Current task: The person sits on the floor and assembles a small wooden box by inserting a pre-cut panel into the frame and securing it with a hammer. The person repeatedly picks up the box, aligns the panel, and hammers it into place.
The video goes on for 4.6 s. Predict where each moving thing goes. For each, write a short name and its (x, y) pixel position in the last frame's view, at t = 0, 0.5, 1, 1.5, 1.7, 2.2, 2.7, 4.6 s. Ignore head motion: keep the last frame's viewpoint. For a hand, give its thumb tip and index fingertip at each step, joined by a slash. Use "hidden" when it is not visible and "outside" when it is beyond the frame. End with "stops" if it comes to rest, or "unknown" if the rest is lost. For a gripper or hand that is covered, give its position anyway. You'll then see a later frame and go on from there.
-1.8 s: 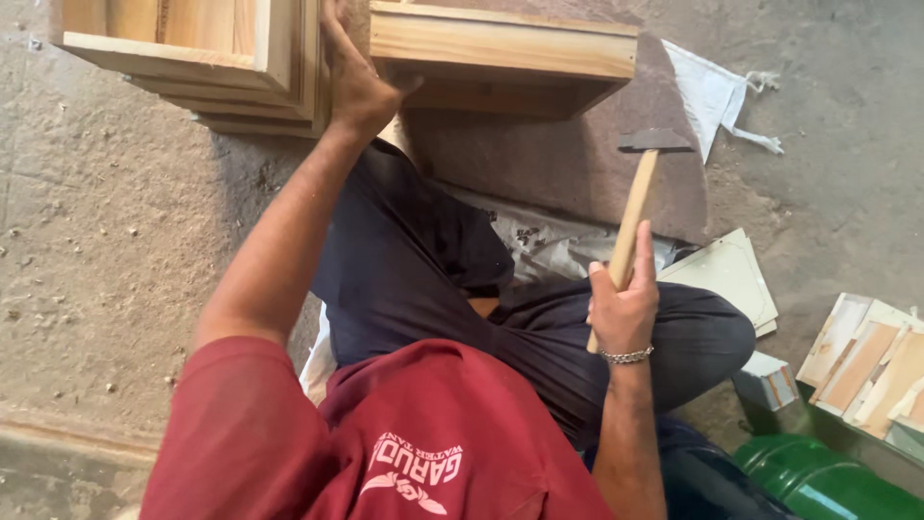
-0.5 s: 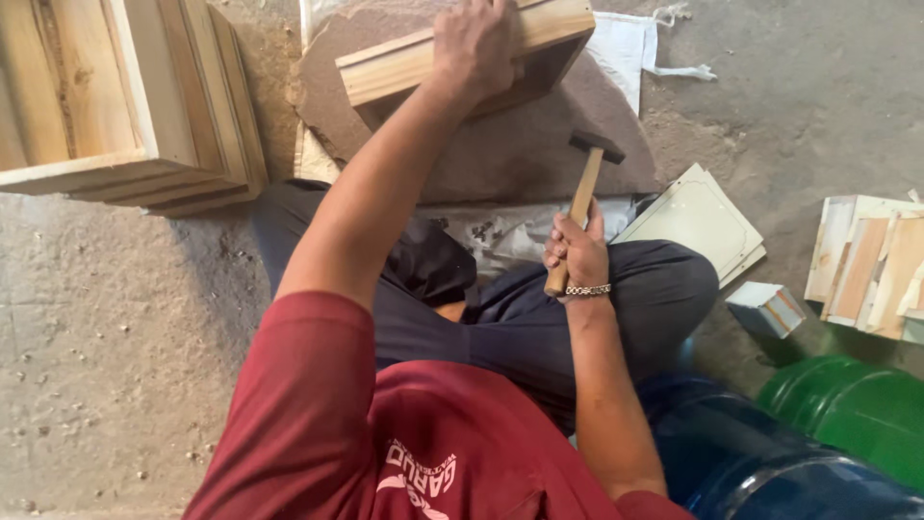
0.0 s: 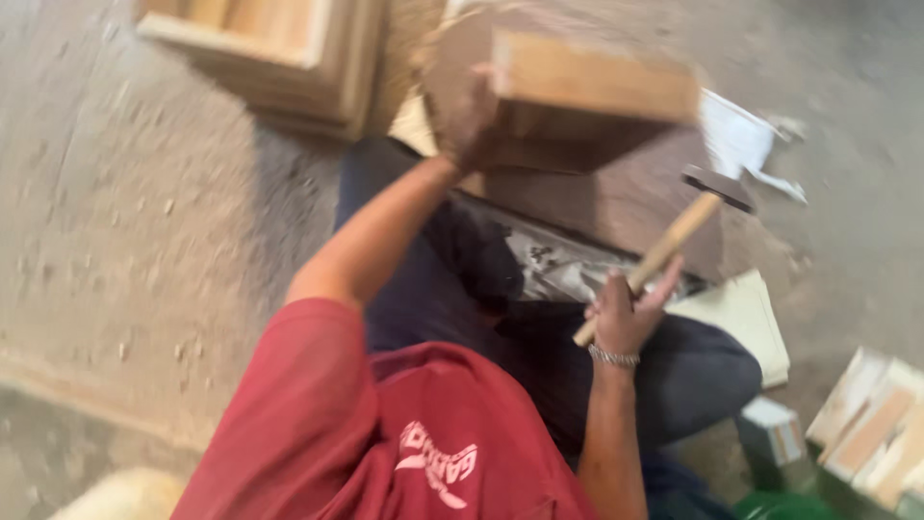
wooden-handled hammer: (667, 246) (591, 179) (561, 152) (604, 162) (671, 169) (683, 231) (670, 205) (670, 205)
wooden box frame: (592, 101) (566, 89) (562, 85) (558, 87) (571, 89) (535, 138) (518, 188) (518, 188)
left hand: (520, 93)/(513, 58) (509, 109)/(495, 62) (513, 108)/(495, 65) (506, 111)/(488, 67) (503, 114)/(490, 73) (523, 65)/(540, 48) (596, 110)/(615, 98) (429, 79)/(413, 56)
right hand: (612, 274)/(677, 253) (573, 274)/(627, 229) (586, 249)/(638, 188) (595, 259)/(643, 206) (619, 252)/(706, 214) (640, 240)/(673, 233) (752, 374)/(771, 379) (593, 146)/(646, 101)

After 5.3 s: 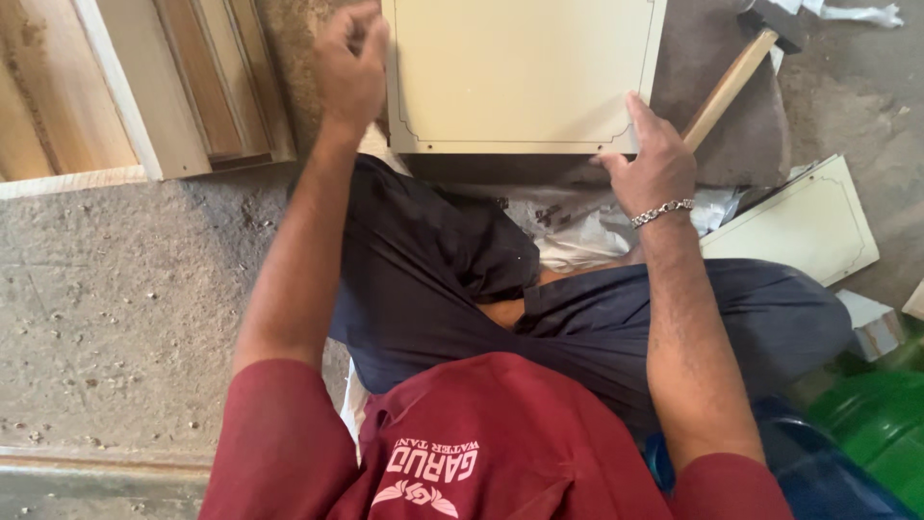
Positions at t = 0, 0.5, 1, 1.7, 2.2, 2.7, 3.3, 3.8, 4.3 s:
cream panel with printed border: (520, 65) (554, 72) (497, 82) (494, 77) (504, 91) (505, 90) (515, 82) (508, 78) (516, 76)
right hand: (593, 160)/(632, 95) (609, 158)/(648, 100) (585, 157)/(618, 103) (583, 165)/(619, 109) (585, 159)/(651, 95) (583, 159)/(603, 121) (595, 143)/(611, 110) (606, 112)/(621, 92) (610, 112)/(623, 92)

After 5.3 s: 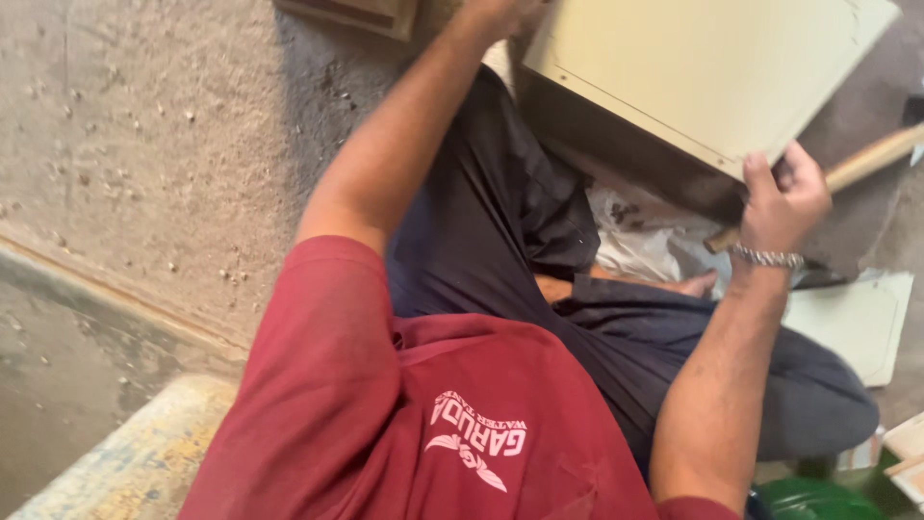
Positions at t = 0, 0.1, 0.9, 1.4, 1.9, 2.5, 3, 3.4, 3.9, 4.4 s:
cream panel with printed border: (707, 69) (727, 57) outside (738, 11) (712, 52) (684, 23) (691, 13) (684, 11) (678, 25) (691, 35)
right hand: (754, 153)/(767, 131) (765, 154)/(777, 133) (783, 131)/(781, 108) (767, 142)/(770, 120) (762, 144)/(774, 121) (750, 140)/(769, 130) (749, 127)/(778, 133) (737, 131)/(770, 136) (740, 135)/(767, 145) outside

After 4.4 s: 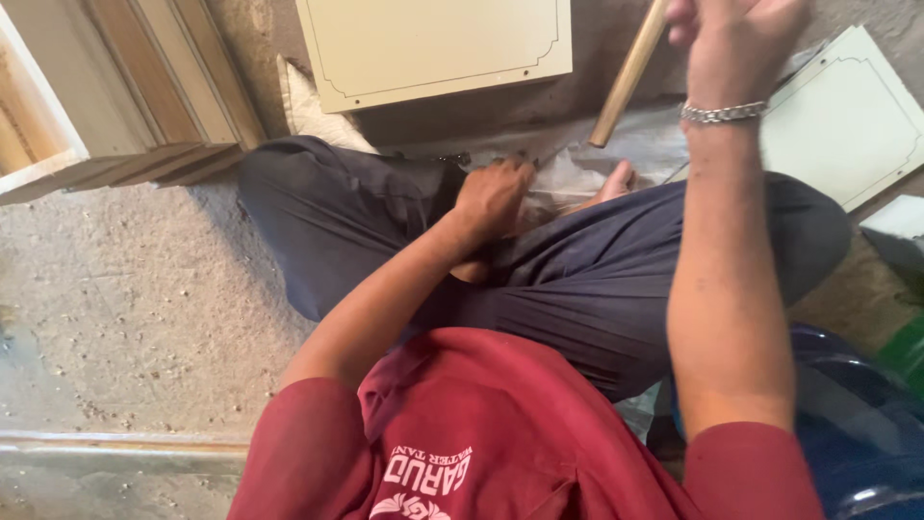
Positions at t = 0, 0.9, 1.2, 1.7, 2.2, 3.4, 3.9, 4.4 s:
wooden-handled hammer: (635, 61) (635, 61) (635, 61) (635, 61) (635, 61) (635, 61) outside outside
cream panel with printed border: (437, 40) (437, 40) (437, 40) (437, 40) (437, 40) (441, 3) outside (466, 18)
left hand: (523, 203)/(524, 180) (540, 198)/(536, 186) (529, 189)/(522, 184) (547, 126)/(548, 122) outside outside outside outside
right hand: outside outside outside outside outside outside outside (581, 48)/outside

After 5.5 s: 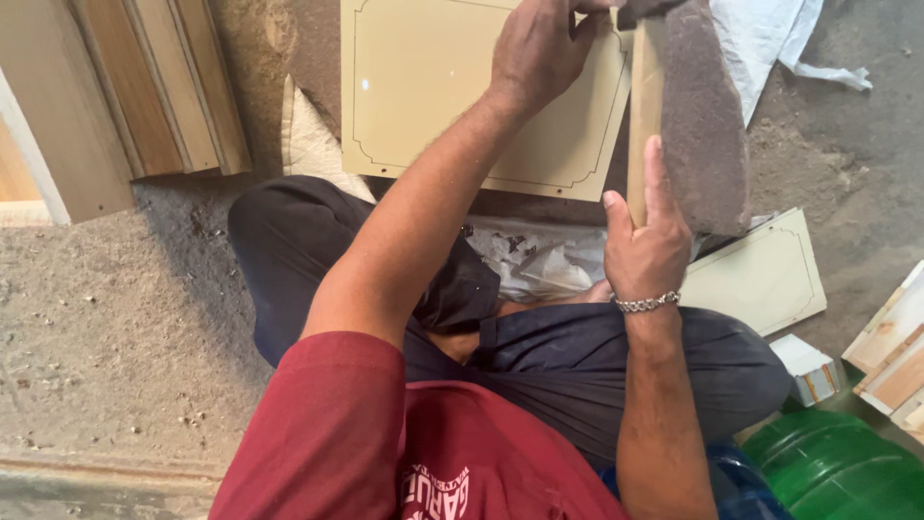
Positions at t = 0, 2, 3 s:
wooden-handled hammer: (647, 101) (680, 109) (661, 134)
cream panel with printed border: (481, 90) (479, 98) (517, 61)
left hand: (604, 13)/(596, 3) (590, 88)/(569, 60) (548, 251)/(559, 242)
right hand: (608, 196)/(658, 136) (631, 158)/(688, 124) (661, 137)/(696, 109)

